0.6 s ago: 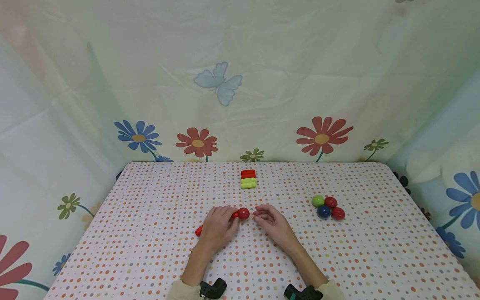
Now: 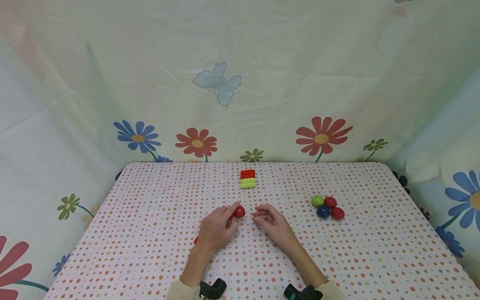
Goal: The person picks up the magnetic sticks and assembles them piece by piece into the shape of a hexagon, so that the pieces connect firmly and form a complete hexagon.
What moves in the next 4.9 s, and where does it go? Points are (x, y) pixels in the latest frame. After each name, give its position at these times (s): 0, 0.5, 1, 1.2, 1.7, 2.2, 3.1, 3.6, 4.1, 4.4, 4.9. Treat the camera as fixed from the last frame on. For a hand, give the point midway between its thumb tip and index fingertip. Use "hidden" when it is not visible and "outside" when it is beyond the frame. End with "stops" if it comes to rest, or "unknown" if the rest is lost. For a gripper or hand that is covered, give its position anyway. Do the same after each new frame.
yellow-green magnetic stick: (248, 186) (248, 186) (248, 186) (248, 186) (248, 186) (248, 186) (248, 186) (248, 186) (245, 187) (247, 188) (248, 208)
right hand: (265, 213) (265, 213) (265, 213) (265, 213) (265, 213) (266, 213) (266, 202) (261, 186) (261, 190) (262, 188) (264, 205)

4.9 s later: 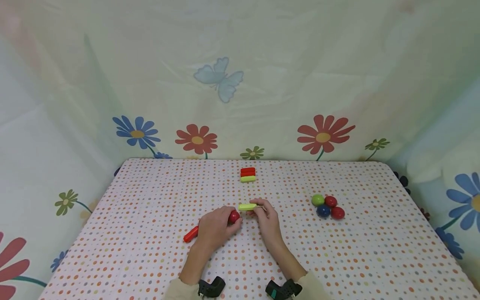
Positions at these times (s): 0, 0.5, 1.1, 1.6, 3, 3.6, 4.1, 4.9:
red magnetic stick-and-ball chain: (192, 233) (192, 234) (192, 235) (193, 234) (195, 224) stops
yellow-green magnetic stick: (247, 207) (249, 211) (249, 211) (248, 212) (239, 210) (239, 214) stops
right hand: (263, 204) (265, 208) (264, 209) (264, 209) (262, 208) (295, 197) (305, 192) (319, 197)

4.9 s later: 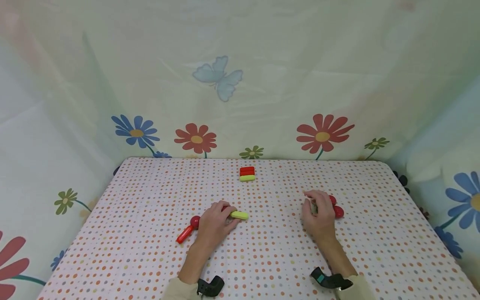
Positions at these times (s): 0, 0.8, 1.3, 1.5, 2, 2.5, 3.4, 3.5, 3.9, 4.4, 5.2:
green magnetic ball: hidden (316, 199) (317, 198) (317, 197) (314, 200) (315, 199) (321, 193) (321, 193) (321, 193) (318, 193) (258, 215)
right hand: (318, 197) (332, 196) (328, 197) (328, 197) (326, 199) (325, 198) (331, 193) (331, 192) (332, 193) (329, 193) (268, 213)

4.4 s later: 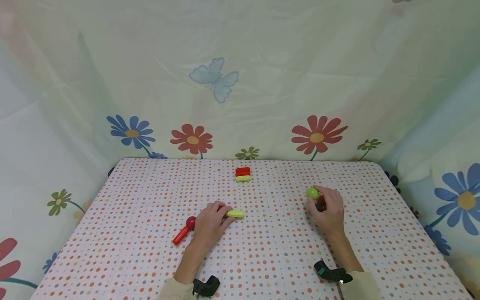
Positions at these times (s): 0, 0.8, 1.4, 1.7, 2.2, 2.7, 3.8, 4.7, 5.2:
red magnetic stick-and-ball chain: (191, 223) (191, 224) (193, 223) (193, 223) (191, 223) (188, 223) (180, 225) (176, 226) (176, 226)
green magnetic ball: (312, 193) (253, 215) (252, 215) (253, 214) (249, 208) (246, 209) (239, 213) (234, 212) (235, 214)
right hand: (323, 192) (263, 213) stops

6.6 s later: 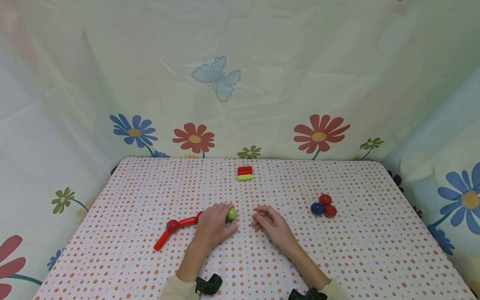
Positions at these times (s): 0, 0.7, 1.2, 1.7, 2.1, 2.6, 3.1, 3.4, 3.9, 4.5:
yellow-green magnetic stick: (245, 178) (245, 178) (245, 178) (244, 179) (243, 180) (243, 182) (244, 184) (243, 186) (243, 184) (241, 192)
right hand: (266, 213) (265, 206) (260, 178) (259, 182) (259, 183) (258, 182) (257, 183) (258, 186) (255, 184) (253, 192)

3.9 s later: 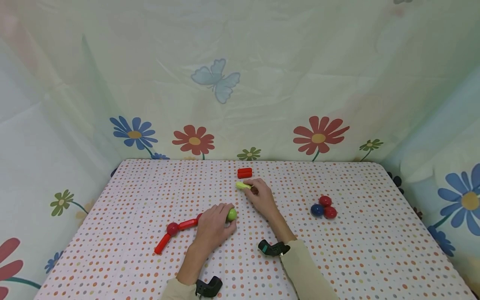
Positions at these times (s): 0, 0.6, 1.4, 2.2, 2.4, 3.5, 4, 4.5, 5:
yellow-green magnetic stick: (243, 186) (241, 194) (243, 207) (246, 209) (246, 209) (245, 210) (243, 212) stops
right hand: (255, 185) (253, 193) (255, 207) (256, 208) (256, 208) (256, 209) (255, 207) (257, 207) (260, 206)

